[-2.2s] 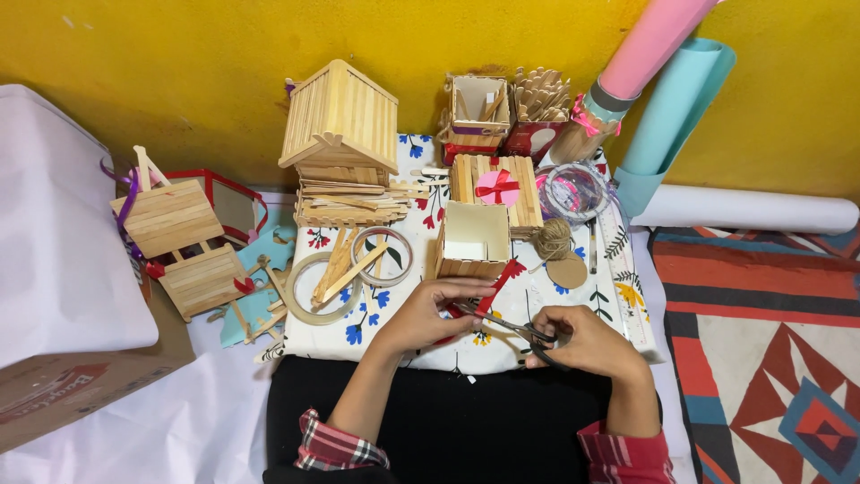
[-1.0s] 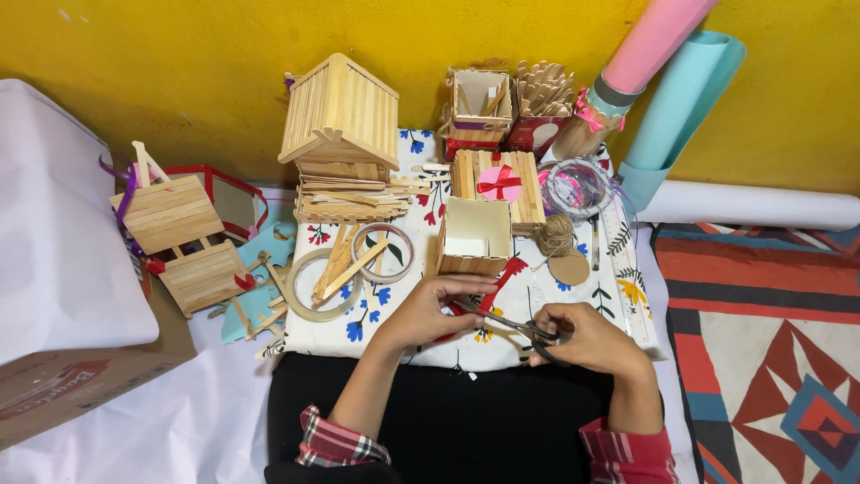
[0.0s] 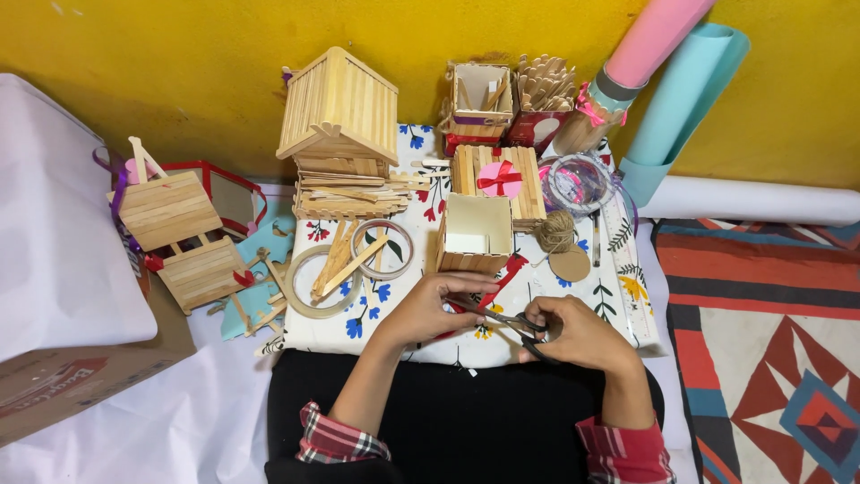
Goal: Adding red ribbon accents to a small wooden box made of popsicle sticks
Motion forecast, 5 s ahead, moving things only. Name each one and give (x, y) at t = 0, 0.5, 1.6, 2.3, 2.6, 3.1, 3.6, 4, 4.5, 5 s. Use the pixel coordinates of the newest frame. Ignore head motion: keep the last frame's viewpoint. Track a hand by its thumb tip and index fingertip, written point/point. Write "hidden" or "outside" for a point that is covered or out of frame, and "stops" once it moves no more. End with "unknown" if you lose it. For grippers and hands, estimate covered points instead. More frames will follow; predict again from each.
open popsicle-stick box: (476, 234) (476, 234) (476, 234) (476, 234) (476, 234) (476, 234) (473, 242) (479, 245) (463, 276) (458, 271)
black-handled scissors: (508, 320) (529, 329) (507, 315) stops
red ribbon spool: (456, 312) (451, 313) (465, 315) (415, 303) (415, 301) (484, 315) (584, 280) stops
short red ribbon strip: hidden hidden (500, 311) (506, 284) (496, 302) (497, 309) (499, 317) (496, 318) (512, 320) (524, 264)
left hand: (481, 325)/(496, 291) (483, 325)/(492, 290) (488, 319)/(497, 316) (423, 335)/(411, 277) (427, 324)/(409, 276) (489, 335)/(486, 282) (469, 298)/(430, 223) (476, 286)/(437, 223) (449, 285)/(422, 262) (428, 263)/(431, 256)
right hand: (513, 357)/(533, 333) (554, 349)/(554, 330) (515, 311)/(515, 305) (532, 282)/(530, 274) (515, 285)/(516, 281) (496, 309)/(492, 284) (605, 274)/(599, 260) (513, 324)/(515, 311) (518, 323)/(521, 322) (534, 274)/(537, 266)

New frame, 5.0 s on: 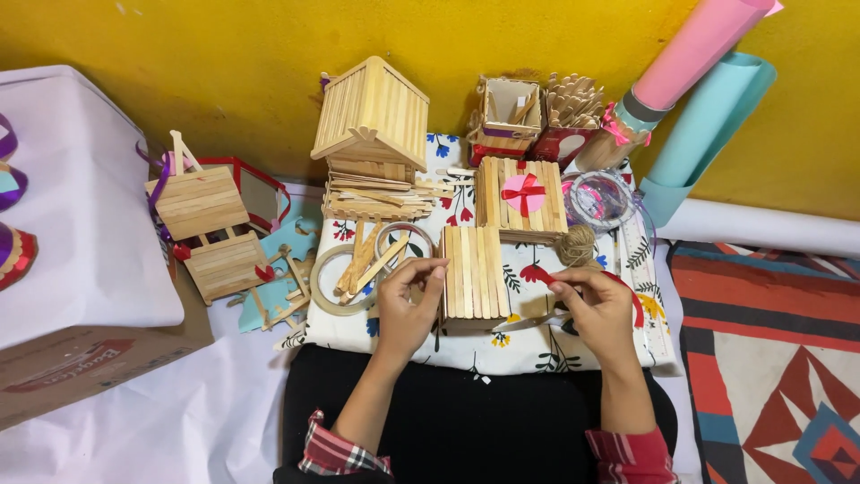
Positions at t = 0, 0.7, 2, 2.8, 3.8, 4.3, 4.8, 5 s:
open popsicle-stick box: (474, 276) (474, 276) (474, 276) (482, 276) (486, 248) (486, 251) (485, 266) (481, 261)
short red ribbon strip: (540, 274) (473, 264) (476, 272) (483, 278) (490, 287) (490, 291) (509, 314) (505, 312)
left hand: (445, 268)/(449, 261) (452, 266)/(444, 268) (451, 267)/(441, 271) (468, 279)/(446, 259) (473, 291)/(454, 280) (475, 298)/(457, 291) (477, 307)/(439, 242) (479, 304)/(437, 238)
right hand: (548, 285)/(552, 277) (495, 260)/(504, 245) (503, 265)/(507, 267) (514, 264)/(506, 251) (504, 291)/(522, 263) (509, 295)/(517, 289) (525, 309)/(526, 303) (519, 307)/(520, 299)

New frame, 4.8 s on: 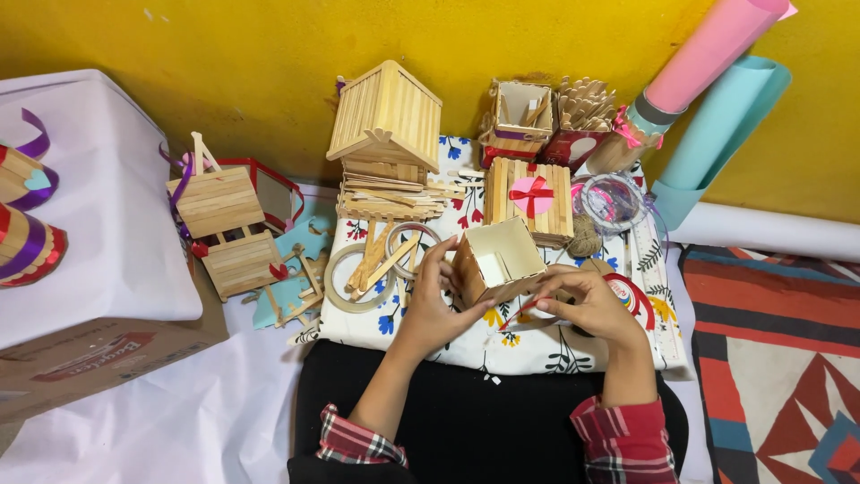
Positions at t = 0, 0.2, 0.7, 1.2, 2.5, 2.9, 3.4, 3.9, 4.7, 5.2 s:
open popsicle-stick box: (499, 262) (495, 257) (500, 254) (500, 254) (500, 262) (502, 265) (501, 281) stops
short red ribbon strip: (521, 311) (517, 309) (512, 294) (509, 286) (512, 292) (512, 292) (499, 292) (499, 291) (494, 291) (501, 294)
left hand: (490, 303)/(453, 239) (492, 300)/(452, 235) (499, 308)/(474, 283) (487, 289)/(484, 291) (500, 298)/(455, 251) (499, 308)/(453, 250) (485, 295)/(463, 249) (487, 294)/(454, 244) (491, 294)/(461, 252) (487, 299)/(454, 251)
right hand: (537, 307)/(538, 301) (531, 305)/(532, 297) (534, 292)/(540, 284) (527, 289)/(534, 281) (529, 290)/(547, 285) (526, 294)/(542, 276) (518, 301)/(532, 297) (521, 292)/(529, 241) (515, 293)/(529, 237) (524, 292)/(532, 239)

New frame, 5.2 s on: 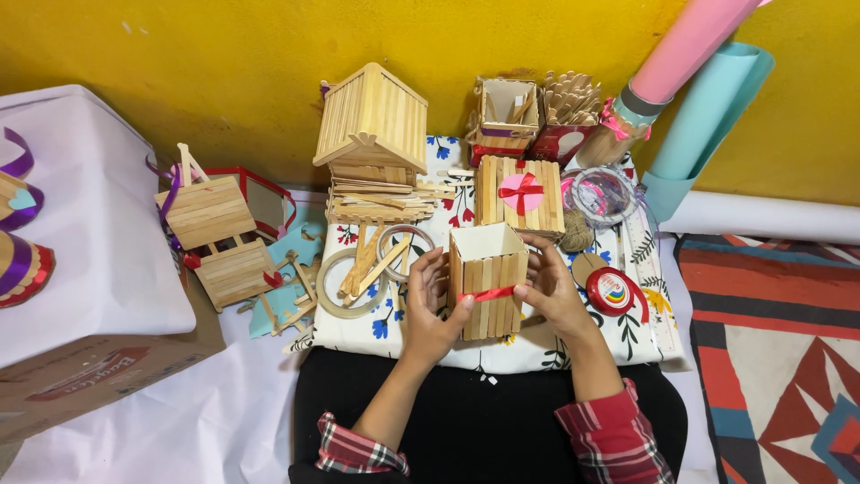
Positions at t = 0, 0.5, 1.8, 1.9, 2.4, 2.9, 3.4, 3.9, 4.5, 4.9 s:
open popsicle-stick box: (488, 278) (491, 278) (492, 276) (490, 275) (473, 251) (484, 259) (493, 267) stops
short red ribbon strip: (490, 293) (498, 294) (498, 291) (496, 287) (499, 278) (572, 274) (590, 278) (592, 278) (592, 279) (598, 282)
left hand: (476, 299)/(441, 252) (479, 303)/(437, 251) (495, 310)/(449, 244) (492, 301)/(448, 249) (485, 294)/(429, 239) (476, 305)/(443, 234) (494, 313)/(458, 244) (481, 306)/(454, 240) (475, 297)/(488, 280) (481, 293)/(471, 289)
right hand: (513, 290)/(520, 236) (521, 298)/(516, 245) (521, 291)/(514, 243) (516, 286)/(516, 239) (521, 275)/(533, 270) (596, 274)/(596, 258) (616, 294)/(614, 282) (616, 287)/(614, 276) (571, 267)/(582, 235) (515, 281)/(516, 283)

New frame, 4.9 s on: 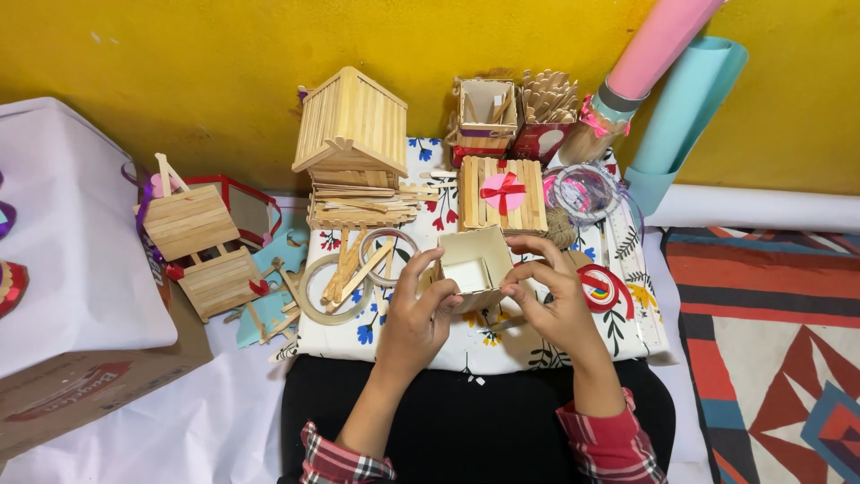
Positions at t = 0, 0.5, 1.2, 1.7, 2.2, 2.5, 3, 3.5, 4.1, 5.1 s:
left hand: (464, 296)/(455, 292) (462, 301)/(443, 294) (464, 308)/(450, 297) (451, 304)/(446, 307) (457, 305)/(442, 301) (454, 305)/(444, 304) (447, 309)/(441, 292) (438, 297)/(432, 278) (452, 307)/(437, 300) (461, 307)/(434, 279)
right hand: (498, 283)/(500, 284) (476, 306)/(504, 223) (495, 319)/(500, 257) (494, 314)/(496, 263) (489, 316)/(493, 264) (492, 307)/(495, 262) (492, 301)/(496, 260) (488, 299)/(497, 258) (485, 296)/(495, 262) (492, 309)/(509, 242)

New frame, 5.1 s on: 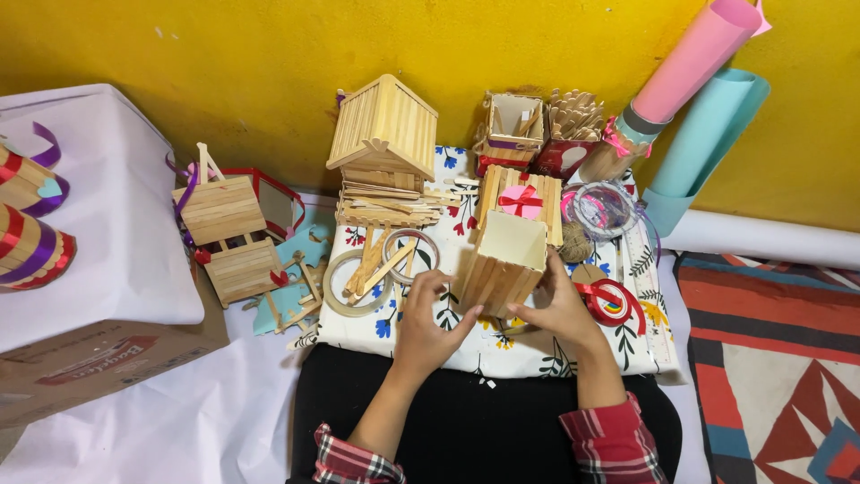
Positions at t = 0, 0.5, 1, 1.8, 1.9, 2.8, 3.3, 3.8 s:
open popsicle-stick box: (504, 265) (494, 289) (496, 286) (491, 287) (492, 287) (495, 290) (469, 278) (484, 282)
left hand: (479, 306)/(455, 277) (479, 326)/(454, 275) (495, 345)/(452, 273) (496, 339)/(453, 270) (495, 339)/(454, 270) (495, 343)/(454, 271) (479, 320)/(437, 263) (493, 333)/(450, 263)
right hand: (507, 312)/(528, 248) (510, 315)/(518, 252) (507, 288)/(515, 283) (502, 283)/(515, 290) (503, 283)/(513, 290) (527, 279)/(532, 286) (536, 271)/(553, 275) (495, 336)/(506, 265)

